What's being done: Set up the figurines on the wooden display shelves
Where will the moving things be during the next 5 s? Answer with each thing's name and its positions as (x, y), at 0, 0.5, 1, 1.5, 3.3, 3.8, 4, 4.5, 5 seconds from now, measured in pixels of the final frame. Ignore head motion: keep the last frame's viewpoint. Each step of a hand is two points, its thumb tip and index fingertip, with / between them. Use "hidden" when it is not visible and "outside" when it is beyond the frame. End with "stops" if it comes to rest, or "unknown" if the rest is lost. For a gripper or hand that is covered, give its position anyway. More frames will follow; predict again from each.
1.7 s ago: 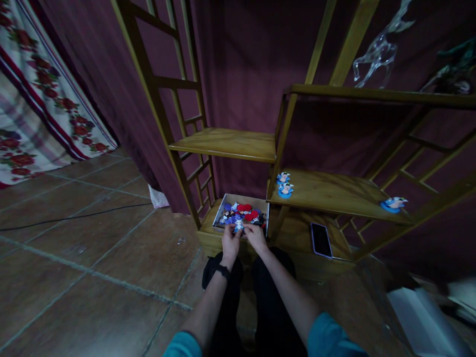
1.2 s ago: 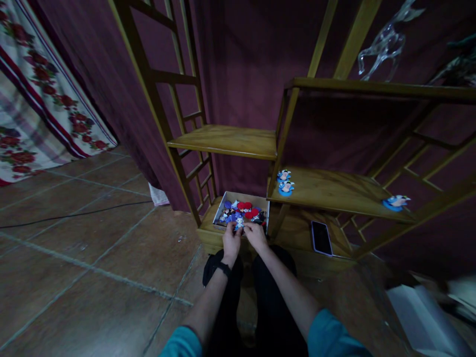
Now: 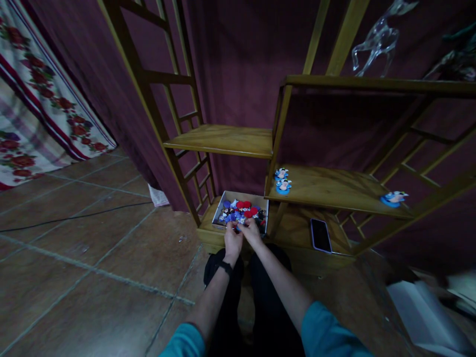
small white figurine with blue base: (239, 223) (241, 224) (239, 222) (238, 222) (228, 221) (228, 221) (228, 220) (236, 222) (241, 224)
left hand: (242, 231)/(238, 225) (243, 231)/(240, 225) (240, 227)/(237, 223) (242, 227)/(236, 222) (232, 226)/(225, 222) (233, 227)/(226, 223) (233, 226)/(226, 222) (240, 227)/(232, 224) (243, 229)/(237, 226)

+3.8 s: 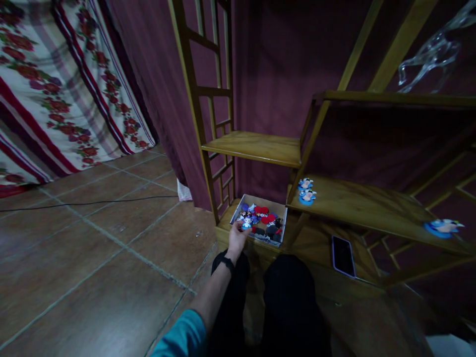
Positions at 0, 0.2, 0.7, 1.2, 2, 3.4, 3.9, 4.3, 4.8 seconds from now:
small white figurine with blue base: (246, 223) (246, 222) (254, 225) (259, 228) stops
left hand: (251, 229)/(245, 224) (250, 229)/(244, 224) (258, 231)/(250, 226) (261, 233)/(255, 229) (261, 236)/(259, 231) (261, 233)/(257, 227) stops

